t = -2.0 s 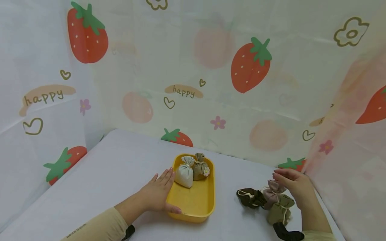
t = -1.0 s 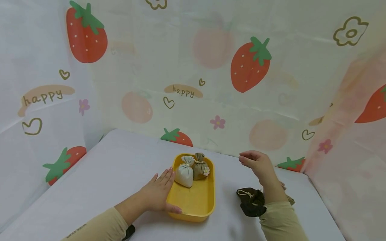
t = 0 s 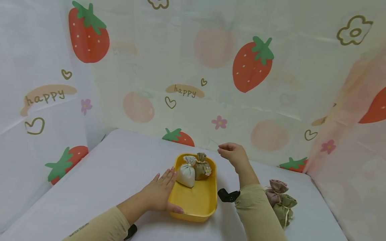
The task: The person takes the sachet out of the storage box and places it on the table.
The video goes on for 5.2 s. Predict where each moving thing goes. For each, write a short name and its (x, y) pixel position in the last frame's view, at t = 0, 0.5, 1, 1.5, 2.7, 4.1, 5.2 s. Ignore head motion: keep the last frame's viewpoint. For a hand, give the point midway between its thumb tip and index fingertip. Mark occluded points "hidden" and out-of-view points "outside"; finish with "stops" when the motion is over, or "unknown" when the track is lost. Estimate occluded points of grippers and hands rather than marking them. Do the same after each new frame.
tan drawstring sachet: (203, 168) (203, 168) (203, 168) (202, 167) (203, 167) (217, 160) (247, 185)
right hand: (214, 146) (208, 147) (202, 150) (199, 154) (203, 152) (218, 145) (248, 166)

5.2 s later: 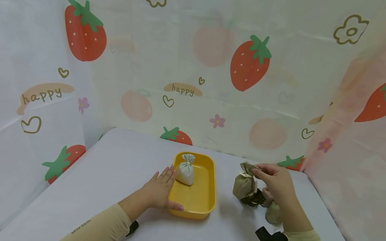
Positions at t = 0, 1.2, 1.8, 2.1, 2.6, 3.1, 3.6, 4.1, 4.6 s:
tan drawstring sachet: (244, 183) (269, 206) (266, 212) (261, 215) stops
right hand: (246, 164) (271, 185) (267, 191) (262, 194) (261, 195) (263, 191) (263, 183) (241, 169) (219, 156)

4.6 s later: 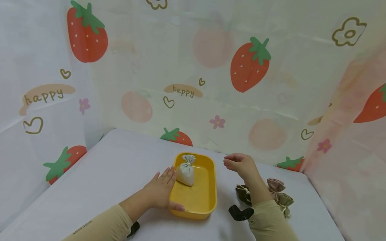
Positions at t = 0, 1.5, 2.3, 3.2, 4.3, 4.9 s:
pale gray-white drawstring sachet: (186, 171) (185, 171) (186, 171) (204, 163) (264, 183) (298, 214)
right hand: (219, 157) (191, 155) (187, 157) (205, 149) (264, 166) (296, 195)

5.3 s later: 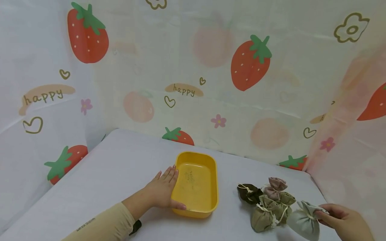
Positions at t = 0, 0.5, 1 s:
pale gray-white drawstring sachet: (305, 222) (291, 227) (291, 228)
right hand: (302, 203) (289, 213) (290, 215)

